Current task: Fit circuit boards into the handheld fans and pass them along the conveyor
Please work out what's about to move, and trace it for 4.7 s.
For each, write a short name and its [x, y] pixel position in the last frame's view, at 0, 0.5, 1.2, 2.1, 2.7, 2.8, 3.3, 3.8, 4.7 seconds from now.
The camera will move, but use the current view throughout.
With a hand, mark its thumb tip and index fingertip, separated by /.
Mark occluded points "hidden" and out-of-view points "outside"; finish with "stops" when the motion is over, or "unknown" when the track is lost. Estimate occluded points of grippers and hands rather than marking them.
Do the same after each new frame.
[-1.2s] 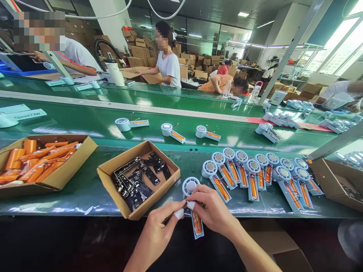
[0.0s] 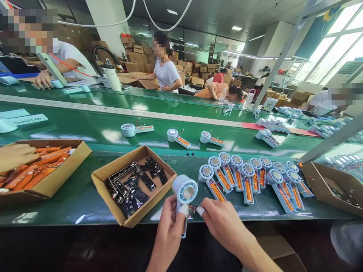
light blue handheld fan: [184, 202] [186, 209] [183, 209] [183, 199] [184, 197] [186, 196] [187, 185] [183, 186] [183, 186]
black circuit board: [193, 209] [192, 219] [198, 213] [188, 218] [188, 213] [189, 209] [191, 196] [189, 193] [189, 193]
light blue handheld fan: [211, 183] [211, 183] [211, 183] [211, 183] [211, 183] [211, 183] [211, 183] [211, 183] [209, 195]
black circuit board: hidden hidden hidden hidden hidden hidden hidden [136, 174] [185, 211]
left hand: [183, 205]/[181, 198] [180, 209]/[185, 198] [183, 208]/[184, 203] [180, 202]/[177, 194] [181, 196]/[185, 193] [185, 197]/[188, 194] [146, 170]/[153, 166] [138, 167]/[140, 162] [197, 213]/[193, 208]
right hand: [200, 210]/[202, 216] [188, 222]/[199, 239] [198, 216]/[195, 215] [192, 229]/[184, 197] [184, 228]/[188, 195] [187, 222]/[189, 195] [197, 205]/[192, 186] [237, 197]/[228, 194] [215, 197]/[209, 198]

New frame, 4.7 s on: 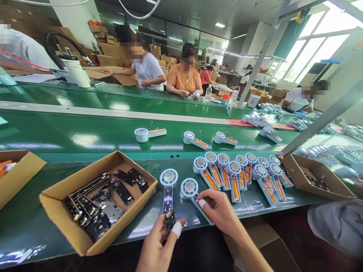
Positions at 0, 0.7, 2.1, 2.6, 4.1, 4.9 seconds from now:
light blue handheld fan: [196, 199] [185, 210] [189, 211] stops
black circuit board: [170, 221] [184, 214] [179, 215] [173, 222] [176, 219] [178, 224]
left hand: [183, 222]/[180, 215] [182, 222]/[181, 214] [178, 219]/[184, 216] [171, 226]/[178, 216] [173, 224]/[181, 213] [169, 236]/[192, 215]
right hand: [202, 201]/[197, 202] [196, 210]/[189, 213] [211, 215]/[199, 201] [192, 218]/[185, 224] [189, 209]/[178, 211] [192, 206]/[185, 205]

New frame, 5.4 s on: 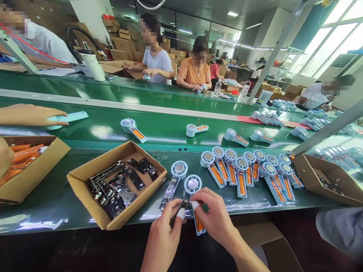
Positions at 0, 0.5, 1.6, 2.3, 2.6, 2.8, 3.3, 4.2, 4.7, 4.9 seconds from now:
light blue handheld fan: [196, 202] [196, 202] [196, 202] [201, 204] [197, 206] [194, 206] [193, 202] [191, 212] [193, 206] [194, 205]
black circuit board: [181, 208] [182, 211] [182, 209] [213, 233] [217, 227] [213, 213] [217, 209] [195, 225] [201, 218] [199, 218]
left hand: [178, 212]/[182, 202] [180, 214]/[184, 204] [180, 212]/[191, 205] [206, 218]/[207, 202] [198, 211]/[198, 198] [197, 210]/[194, 198] [200, 213]/[190, 196] [185, 206]/[190, 198] [195, 209]/[192, 195] [191, 206]/[190, 194]
right hand: [197, 203]/[188, 204] [194, 204]/[188, 206] [191, 202]/[185, 205] [202, 220]/[201, 213] [209, 208]/[207, 205] [206, 216]/[205, 205] [214, 211]/[208, 200] [193, 224]/[201, 235] [203, 203]/[202, 218] [197, 222]/[196, 209]

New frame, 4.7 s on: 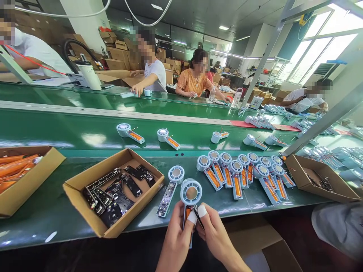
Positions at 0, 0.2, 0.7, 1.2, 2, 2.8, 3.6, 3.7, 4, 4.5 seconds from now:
light blue handheld fan: [171, 188] [171, 188] [171, 188] [173, 186] [172, 185] [199, 121] [216, 111] stops
black circuit board: [167, 199] [167, 199] [167, 199] [171, 192] [177, 195] [204, 126] [220, 115] stops
light blue handheld fan: [190, 209] [190, 208] [188, 201] [198, 190] [183, 179] [209, 115] [223, 107] stops
black circuit board: [198, 219] [195, 220] [193, 212] [203, 198] [178, 186] [213, 115] [226, 111] stops
light blue handheld fan: [130, 133] [130, 133] [130, 133] [130, 133] [130, 133] [130, 133] [130, 133] [130, 133] [152, 117] [170, 159]
light blue handheld fan: [168, 139] [168, 139] [168, 139] [168, 139] [168, 139] [168, 139] [193, 133] [188, 130] [169, 128] [192, 165]
left hand: [192, 212]/[189, 199] [188, 209]/[188, 198] [187, 206]/[182, 193] [175, 204]/[175, 193] [174, 190]/[181, 189] [181, 199]/[183, 194] unknown
right hand: [199, 205]/[199, 221] [194, 224]/[193, 212] [194, 227]/[189, 197] [204, 207]/[195, 185] [179, 204]/[185, 188] [203, 141]/[205, 137] [189, 147]/[190, 144] [181, 140]/[183, 138] [163, 135]/[167, 133] [181, 178]/[184, 176]

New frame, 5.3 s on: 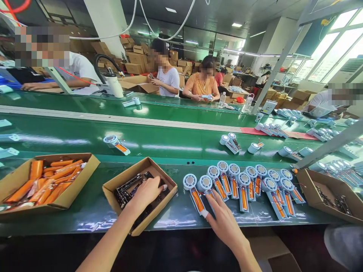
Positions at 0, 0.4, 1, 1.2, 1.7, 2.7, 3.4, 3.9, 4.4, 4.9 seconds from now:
light blue handheld fan: [194, 192] [194, 190] [193, 189] [194, 189] [191, 190] [192, 208] stops
black circuit board: hidden hidden [151, 188] [139, 185] [178, 217] [178, 213] [178, 210] [185, 213] stops
left hand: [161, 185]/[159, 186] [159, 184]/[153, 185] [152, 187]/[153, 189] [141, 185]/[139, 185] [180, 206]/[184, 207] [187, 208]/[187, 210] [183, 208]/[184, 214] [186, 213]/[186, 225] [184, 214]/[186, 224] [187, 214]/[184, 227]
right hand: [208, 212]/[205, 195] [195, 194]/[196, 194] [198, 200]/[193, 200] [197, 196]/[196, 192] [197, 192]/[191, 190] [193, 211]/[184, 202] [192, 211]/[185, 212] [195, 210]/[188, 211] [193, 210]/[188, 212] [195, 209]/[185, 210]

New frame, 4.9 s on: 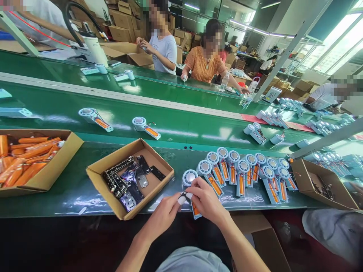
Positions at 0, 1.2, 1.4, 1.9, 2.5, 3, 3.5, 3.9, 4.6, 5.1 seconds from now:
black circuit board: [183, 196] [173, 205] [173, 206] [177, 199] [174, 204] [174, 204] [175, 205] [172, 205] [173, 204] [178, 204]
left hand: [184, 198]/[181, 210] [181, 201]/[181, 210] [177, 204]/[180, 200] [175, 203]/[182, 201] [181, 201]/[185, 199] [178, 204]/[182, 195] [180, 204]/[183, 196] [178, 203]/[184, 197] [175, 205]/[180, 192] [171, 214]/[189, 203]
right hand: [192, 193]/[182, 194] [204, 205]/[195, 199] [203, 197]/[194, 197] [187, 198]/[179, 199] [189, 197]/[181, 199] [188, 196]/[181, 198] [191, 197]/[183, 200] [189, 196]/[180, 197] [197, 209]/[189, 214] [188, 197]/[185, 195]

